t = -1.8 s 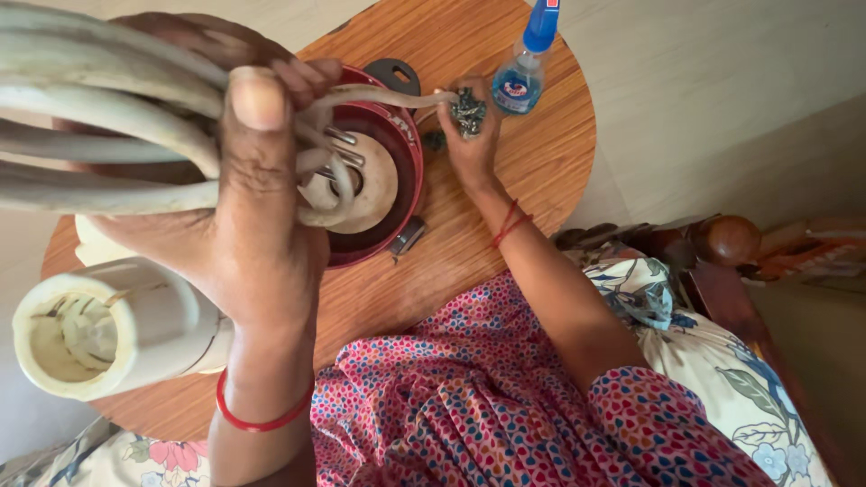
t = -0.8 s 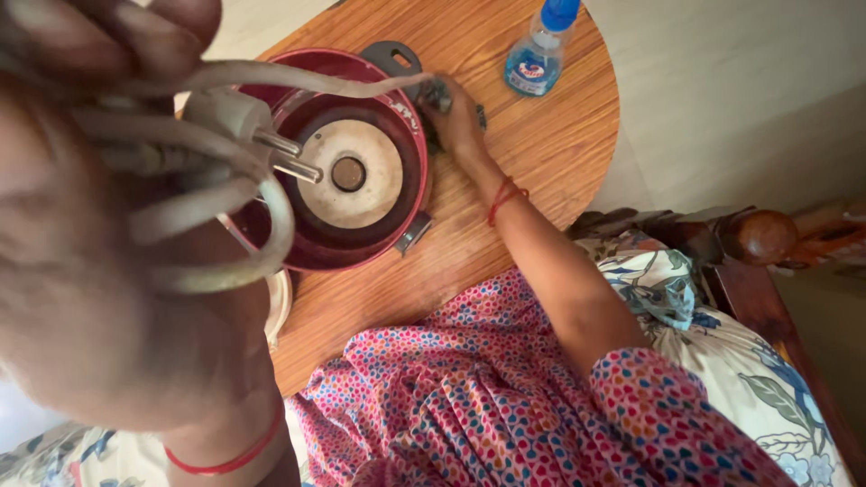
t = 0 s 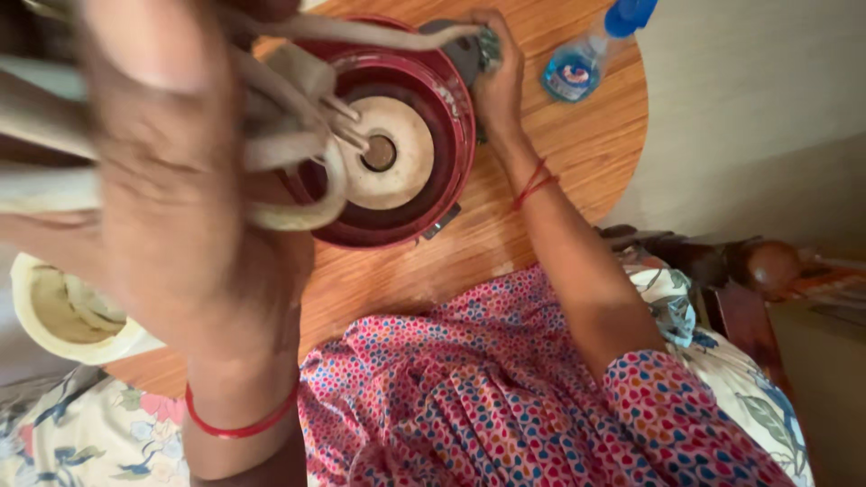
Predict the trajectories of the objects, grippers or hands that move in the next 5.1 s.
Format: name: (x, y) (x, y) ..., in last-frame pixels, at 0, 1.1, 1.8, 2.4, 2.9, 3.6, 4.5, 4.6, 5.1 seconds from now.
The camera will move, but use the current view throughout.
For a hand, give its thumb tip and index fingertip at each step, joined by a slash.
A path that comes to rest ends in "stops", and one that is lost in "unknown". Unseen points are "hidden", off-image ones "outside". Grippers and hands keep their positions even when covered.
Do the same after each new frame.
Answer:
red electric cooker: (372, 133) (372, 133) (372, 133) (362, 140) (395, 77) (439, 95) (373, 52) stops
white cooker power cord: (203, 135) (369, 109) (404, 178) (206, 262) stops
dark patterned cloth: (487, 51) (508, 159) (496, 206) (422, 285) (468, 217) (554, 178) (339, 264) (338, 244) (374, 212)
white mixer grinder base: (81, 304) (81, 304) (81, 304) (81, 304) (81, 304) (16, 429) (96, 365) stops
left hand: (217, 80)/(184, 56) (400, 136)/(341, 100) (431, 151)/(400, 97) (45, 408)/(2, 394) (65, 412)/(21, 409) (113, 387)/(35, 367) (138, 394)/(97, 339) (134, 400)/(101, 336) (263, 334)/(234, 319)
right hand: (459, 52)/(465, 28) (505, 134)/(499, 117) (484, 176)/(485, 164) (387, 256)/(405, 239) (444, 160)/(466, 145) (527, 125)/(545, 117) (297, 228)/(291, 186) (292, 207)/(283, 164) (339, 187)/(354, 183)

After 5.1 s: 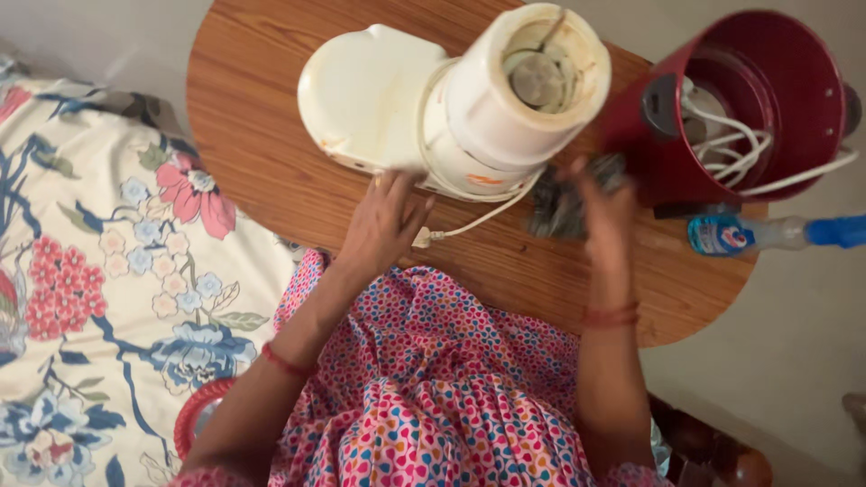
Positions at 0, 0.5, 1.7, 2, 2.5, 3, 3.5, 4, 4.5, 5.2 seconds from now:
dark patterned cloth: (568, 200) (541, 260) (537, 267) (644, 152) (400, 376) (417, 296) (677, 177) (601, 97) (770, 248) (577, 263)
cream mixer power cord: (474, 221) (545, 201) (137, 38) (81, 10) (269, 209) (196, 181) outside outside (277, 76) (279, 81)
left hand: (436, 205)/(426, 174) (497, 258)/(507, 228) outside outside (252, 282)/(249, 239) (3, 332)/(37, 321) outside outside (220, 43)/(225, 40) (321, 61)/(298, 1)
right hand: (572, 161)/(573, 168) (531, 243)/(532, 240) (552, 224)/(564, 209) (609, 116)/(622, 105) (364, 351)/(350, 327) (427, 277)/(423, 259) (725, 96)/(725, 98) outside outside/(792, 193) (607, 199)/(617, 204)

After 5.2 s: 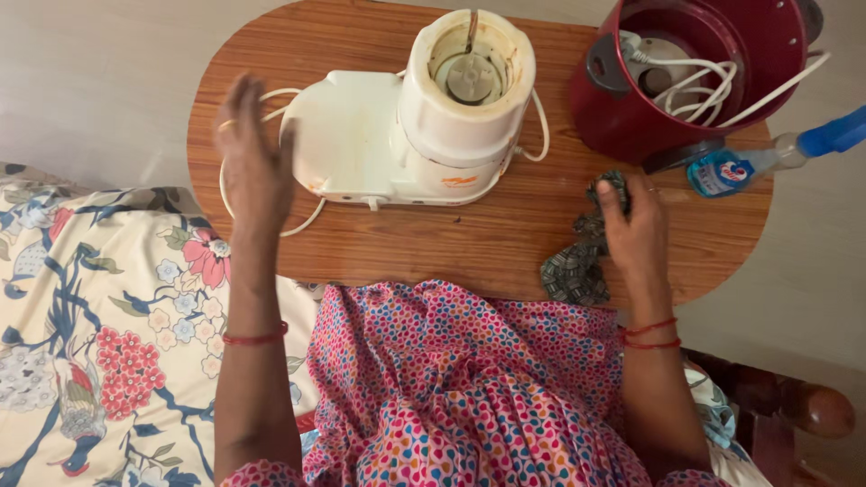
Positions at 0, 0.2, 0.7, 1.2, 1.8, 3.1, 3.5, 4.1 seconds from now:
dark patterned cloth: (585, 254) (572, 250) (574, 251) (559, 127) (541, 102) (530, 190) (509, 202) (543, 149)
white mixer grinder base: (413, 124) (413, 124) (430, 102) (444, 83) (446, 79) hidden hidden hidden
left hand: (296, 133)/(263, 90) (491, 162)/(457, 41) unknown
right hand: (596, 185)/(611, 186) (568, 214)/(583, 185) (560, 214)/(568, 203) (567, 82)/(577, 61) (544, 60)/(554, 49) (542, 149)/(546, 142) (559, 161)/(551, 150) (545, 164)/(577, 120)

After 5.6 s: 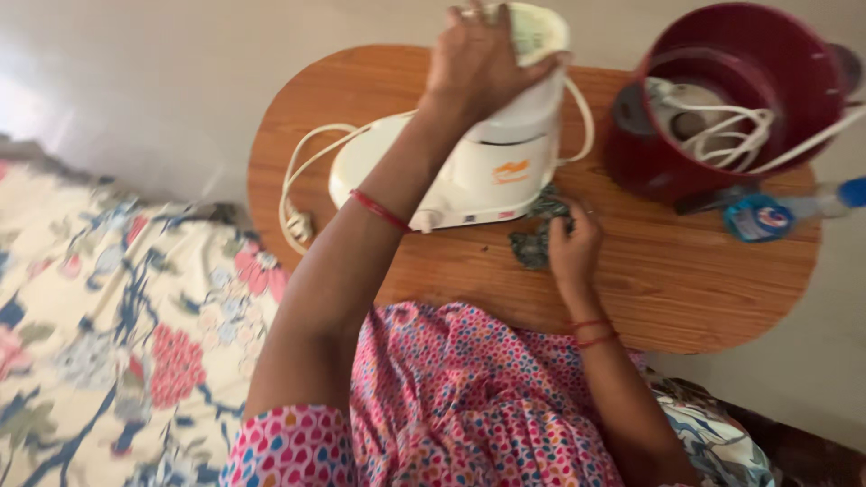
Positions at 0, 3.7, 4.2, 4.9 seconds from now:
dark patterned cloth: (539, 230) (547, 258) (638, 268) (638, 268)
white mixer grinder base: (467, 142) hidden (496, 156) (488, 152)
blue spray bottle: (798, 210) (798, 210) (798, 210) (842, 227)
right hand: (561, 216)/(555, 198) (490, 243)/(487, 229) (726, 274)/(736, 265) (864, 198)/outside

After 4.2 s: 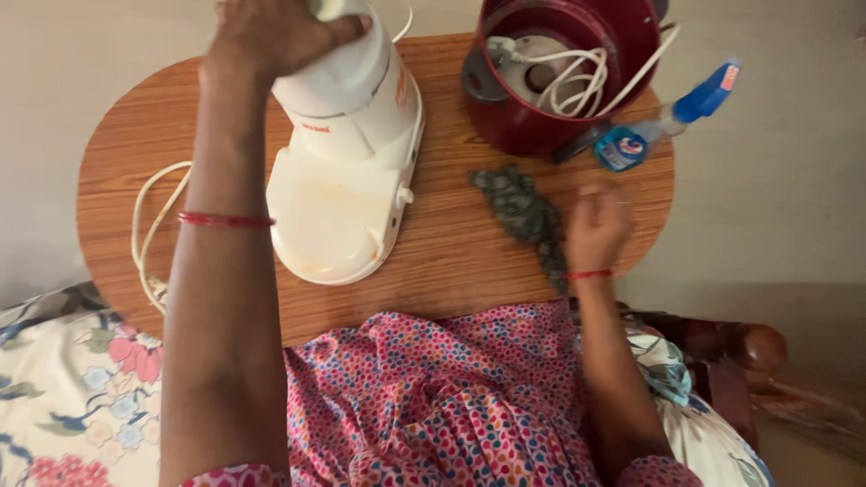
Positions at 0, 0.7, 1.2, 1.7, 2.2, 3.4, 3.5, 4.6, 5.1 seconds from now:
white mixer grinder base: (349, 135) (332, 134) (324, 143) (338, 149) stops
blue spray bottle: (659, 126) (661, 120) (676, 163) (456, 265) (420, 283) (458, 299) (460, 299) (678, 147) (634, 166)
left hand: (362, 25)/outside (293, 54)/outside (397, 60)/outside (220, 230)/(172, 199) (188, 292)/(160, 273) (220, 278)/(197, 256) (220, 278)/(198, 256) (274, 257)/(257, 236) (338, 264)/(323, 233)
right hand: (589, 191)/(594, 181) (672, 96)/(712, 69) (671, 135)/(707, 115) (430, 264)/(430, 242) (400, 298)/(406, 268) (430, 314)/(431, 282) (434, 315)/(431, 282) (667, 133)/(741, 115) (580, 220)/(591, 221)

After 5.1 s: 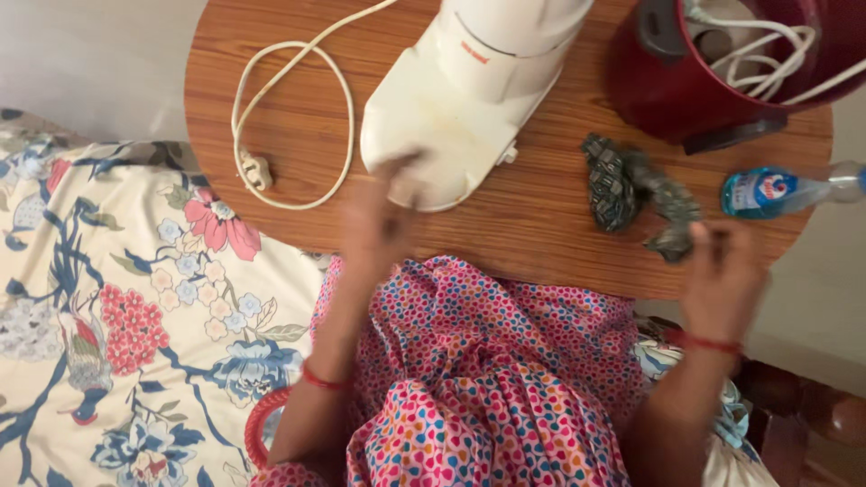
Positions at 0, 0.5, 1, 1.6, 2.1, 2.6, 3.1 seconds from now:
dark patterned cloth: (633, 192) (535, 210) (505, 165) (486, 168) (507, 189) (488, 185) (488, 167)
left hand: (428, 196)/(425, 159) (561, 290)/(564, 275) (449, 276)/(447, 263) (471, 304)/(475, 290) (458, 302)/(457, 290) (406, 214)/(386, 172) (413, 152)/(399, 118)
right hand: (689, 231)/(700, 235) (560, 196)/(559, 181) (424, 175)/(411, 138) (399, 163)/(400, 127) (433, 245)/(417, 215) (396, 226)/(379, 183) (446, 171)/(428, 149)

